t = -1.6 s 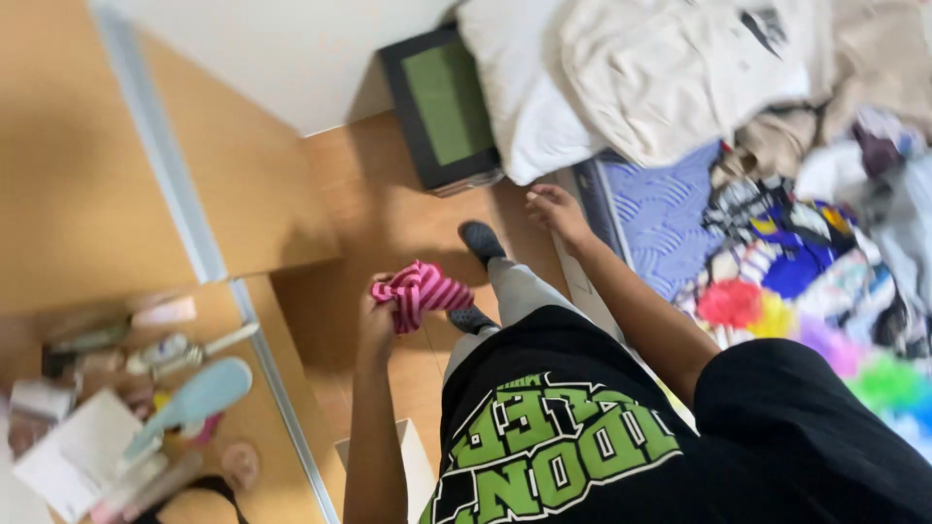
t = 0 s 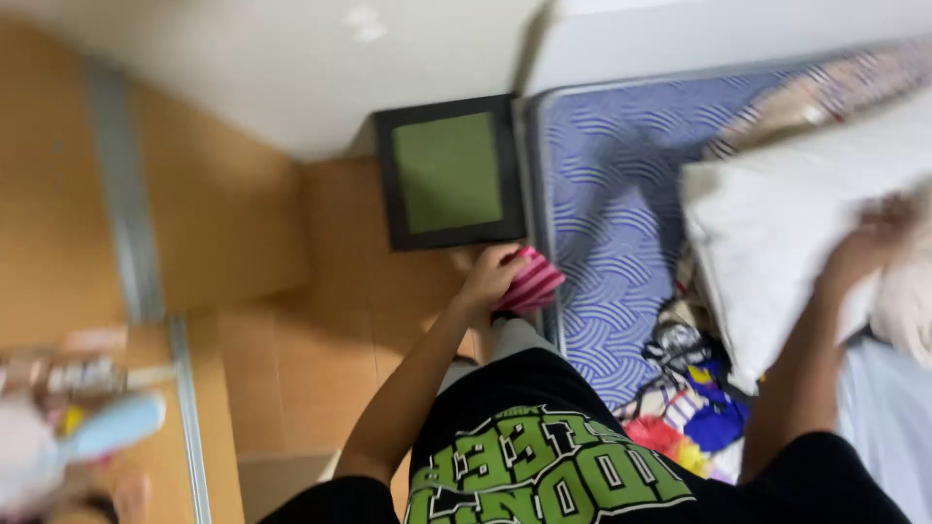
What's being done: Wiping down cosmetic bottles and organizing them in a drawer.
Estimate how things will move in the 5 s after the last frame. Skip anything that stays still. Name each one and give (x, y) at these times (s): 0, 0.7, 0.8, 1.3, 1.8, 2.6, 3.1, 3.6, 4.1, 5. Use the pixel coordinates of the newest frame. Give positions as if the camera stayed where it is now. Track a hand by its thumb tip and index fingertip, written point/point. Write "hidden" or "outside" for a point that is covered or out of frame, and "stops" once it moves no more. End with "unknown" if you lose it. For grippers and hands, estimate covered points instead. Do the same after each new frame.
pink striped cloth: (532, 281) (310, 369) (293, 400) (238, 470) (257, 455) (252, 430) (269, 429) (248, 435) (171, 485) (306, 338)
light blue spray bottle: (105, 429) (105, 429) (105, 429) (105, 429) (66, 486) (200, 429) (230, 394) (211, 433) (106, 501) (130, 439)
small white roll-on deodorant: hidden (101, 256) (101, 256) (101, 256) (101, 256) (101, 256) (101, 256) (101, 256) (116, 271) (532, 175)
white pillow: (786, 233) hidden hidden hidden hidden hidden hidden hidden hidden (813, 247)
cream sweatshirt: (906, 298) hidden hidden hidden hidden hidden hidden hidden hidden (902, 382)
left hand: (527, 260)/(531, 257) (321, 390)/(296, 377) (299, 413)/(291, 397) (229, 472)/(237, 468) (234, 458)/(228, 460) (257, 411)/(224, 388) (253, 385)/(231, 365) (242, 409)/(226, 412) (126, 467)/(120, 492) (264, 323)/(252, 324)
right hand: (881, 220)/(893, 199) (314, 357)/(320, 351) (286, 392)/(299, 380) (160, 367)/(108, 326) (121, 429)/(111, 414) (216, 413)/(174, 390) (237, 382)/(211, 344) (135, 290)/(99, 261) (141, 281)/(101, 258) (519, 175)/(533, 153)

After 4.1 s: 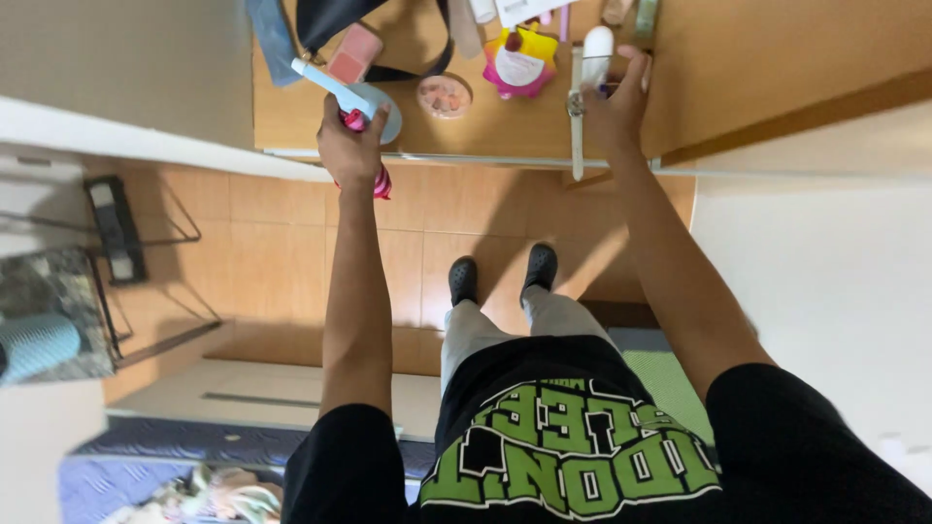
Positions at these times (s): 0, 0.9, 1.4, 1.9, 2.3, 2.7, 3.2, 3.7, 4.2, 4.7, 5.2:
pink striped cloth: (370, 157) (540, 259) (534, 304) (523, 232) (520, 131) (517, 125) (502, 232) (465, 176) (439, 170) (433, 216) (428, 241)
light blue spray bottle: (361, 106) (379, 78) stops
small white roll-on deodorant: (596, 58) (677, 389) (671, 385) (685, 367) stops
wooden drawer with silver edge: (451, 162) (451, 162) (451, 162) (451, 162) (451, 162) hidden hidden hidden (452, 137) (444, 160) (441, 156)
left hand: (388, 108)/(351, 100) (556, 221)/(546, 203) (535, 264)/(531, 251) (530, 191)/(518, 191) (566, 86)/(542, 31) (567, 87)/(554, 30) (507, 180)/(502, 166) (408, 146)/(445, 133) (377, 144)/(418, 130) (369, 196)/(402, 176) (362, 218)/(403, 199)
right hand: (585, 85)/(619, 50) (675, 382)/(696, 392) (663, 381)/(690, 390) (625, 258)/(662, 239) (605, 84)/(676, 34) (630, 66)/(673, 22) (592, 142)/(614, 127) (570, 157)/(560, 160) (549, 149)/(546, 142) (550, 198)/(538, 199) (551, 216)/(538, 214)

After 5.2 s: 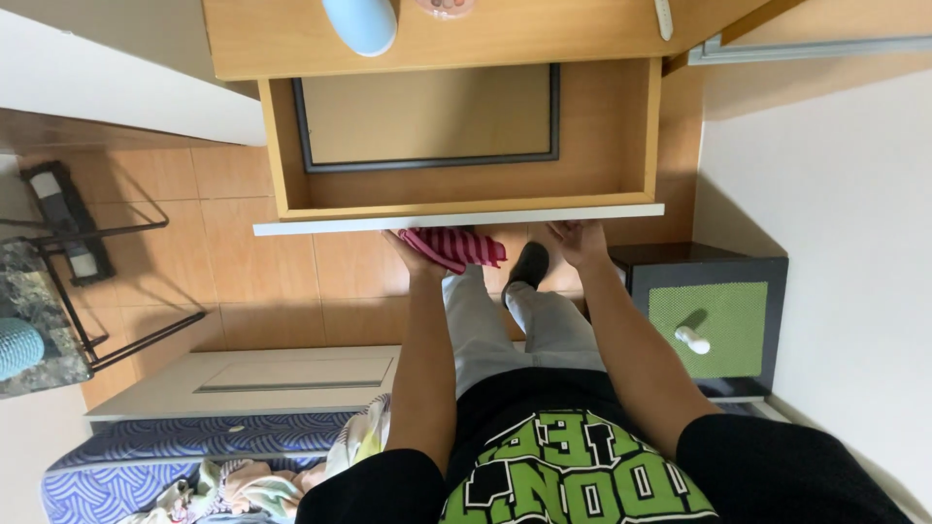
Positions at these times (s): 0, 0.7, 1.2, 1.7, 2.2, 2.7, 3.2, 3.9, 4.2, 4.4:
pink striped cloth: (453, 247) (566, 318) (717, 380) (706, 378) (652, 361) (644, 374) (495, 416) (499, 349) (495, 357) (458, 349)
small white roll-on deodorant: (693, 341) (693, 341) (693, 341) (720, 351) (735, 335) (652, 337) (524, 376) (529, 313) (521, 263) (483, 282)
wooden drawer with silver edge: (459, 148) (475, 183) stops
left hand: (376, 232)/(417, 203) (552, 256)/(567, 273) (696, 345)/(701, 351) (686, 362)/(701, 363) (643, 357)/(632, 339) (664, 402)/(669, 326) (518, 450)/(527, 401) (530, 362)/(517, 331) (532, 360)/(497, 324) (471, 340)/(458, 319)
right hand: (585, 203)/(570, 203) (571, 302)/(565, 278) (769, 375)/(762, 363) (709, 358)/(749, 348) (739, 338)/(747, 332) (658, 347)/(668, 327) (498, 397)/(506, 386) (505, 347)/(506, 327) (496, 298)/(501, 290) (465, 334)/(464, 313)

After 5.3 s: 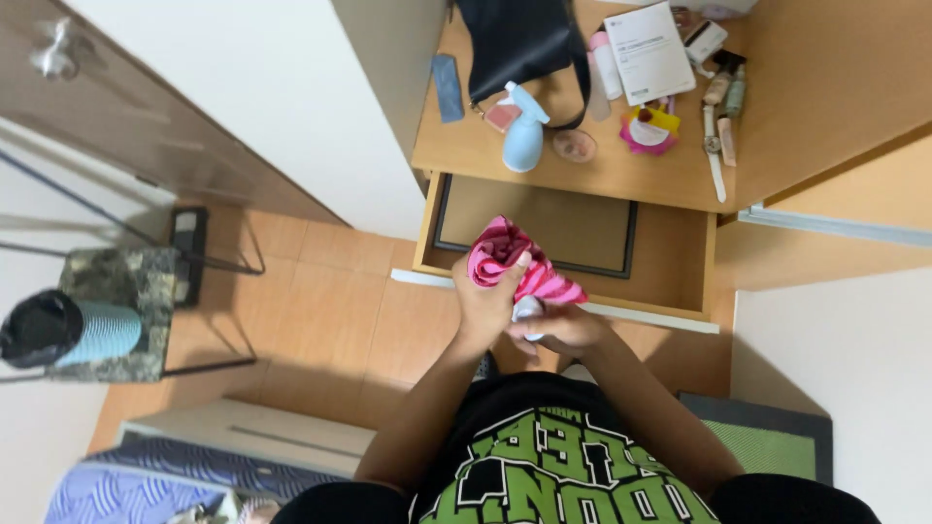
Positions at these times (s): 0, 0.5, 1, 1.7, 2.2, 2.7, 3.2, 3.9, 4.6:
pink striped cloth: (517, 265) (551, 296) (556, 240) (569, 207) (436, 209) (464, 269) (434, 296) (496, 273) (421, 301)
small white roll-on deodorant: (529, 314) (541, 336) (567, 289) (572, 256) (578, 222) (464, 237) (464, 261) (544, 228) (444, 232)
left hand: (527, 258)/(521, 247) (561, 311)/(555, 289) (562, 222)/(552, 209) (569, 208)/(572, 210) (400, 244)/(417, 214) (500, 278)/(494, 240) (501, 307)/(507, 277) (555, 260)/(536, 241) (412, 283)/(414, 278)
right hand: (514, 329)/(515, 320) (528, 350)/(527, 341) (545, 276)/(548, 259) (556, 271)/(552, 246) (570, 245)/(571, 196) (469, 276)/(441, 220) (443, 278)/(454, 242) (536, 217)/(562, 219) (449, 242)/(453, 225)

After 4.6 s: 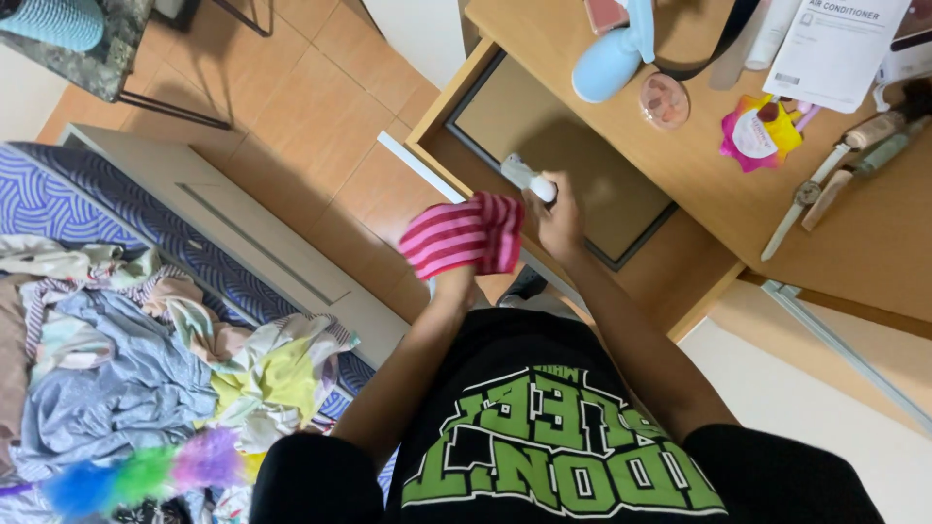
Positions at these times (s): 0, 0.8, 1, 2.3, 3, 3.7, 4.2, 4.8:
pink striped cloth: (463, 237) (382, 201) (382, 199) (396, 205) (395, 204) (458, 212) (496, 190) (539, 131)
small white roll-on deodorant: (530, 179) (497, 121) (496, 123) (481, 141) (464, 158) (496, 139) stops
wooden drawer with silver edge: (568, 196) (568, 196) (568, 196) (568, 196) (568, 196) (568, 196) (611, 195) (626, 171)
left hand: (466, 215)/(470, 208) (376, 193)/(377, 183) (378, 190)/(381, 182) (400, 187)/(405, 179) (394, 190)/(399, 182) (476, 217)/(480, 211) (515, 172)/(525, 171) (552, 114)/(559, 112)
right hand: (527, 191)/(542, 175) (486, 111)/(513, 95) (485, 116)/(507, 96) (470, 146)/(493, 115) (463, 164)/(461, 142) (468, 187)/(484, 153) (540, 204)/(550, 191) (574, 227)/(581, 210)

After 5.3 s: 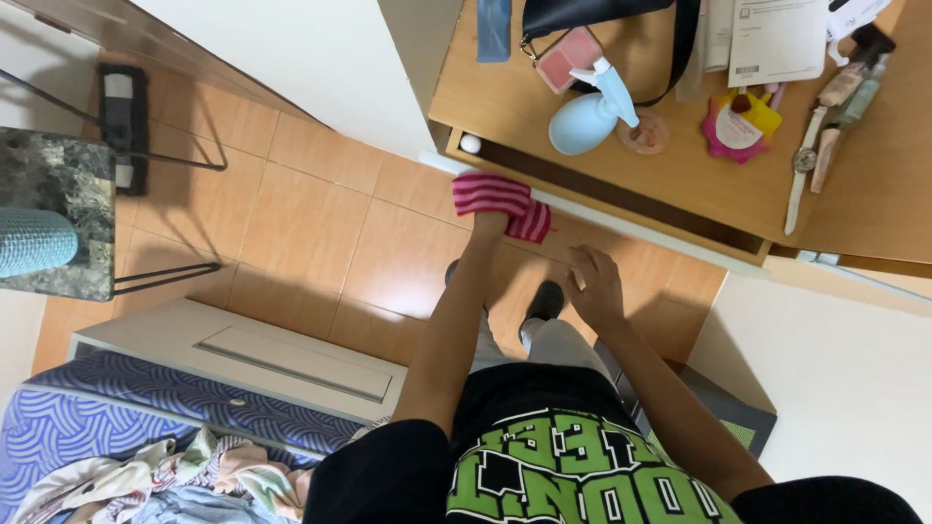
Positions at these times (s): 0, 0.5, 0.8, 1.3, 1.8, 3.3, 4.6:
pink striped cloth: (499, 204) (483, 280) (503, 284) (591, 260) (632, 282) (652, 286) (711, 199)
wooden drawer with silver edge: (600, 201) (604, 243) (608, 243) (631, 226) stops
white bottle with pink cap: (718, 35) (718, 35) (718, 35) (718, 35) outside (658, 309) (731, 272)
left hand: (501, 179)/(511, 177) (492, 257)/(502, 254) (491, 262)/(505, 258) (603, 241)/(619, 234) (594, 268)/(615, 254) (666, 272)/(676, 270) (756, 232)/(754, 191)
right hand: (568, 272)/(570, 252) (546, 291)/(543, 265) (557, 288)/(552, 270) (756, 95)/(767, 81) (733, 20)/(751, 24) (653, 332)/(665, 310) (694, 294)/(710, 254)

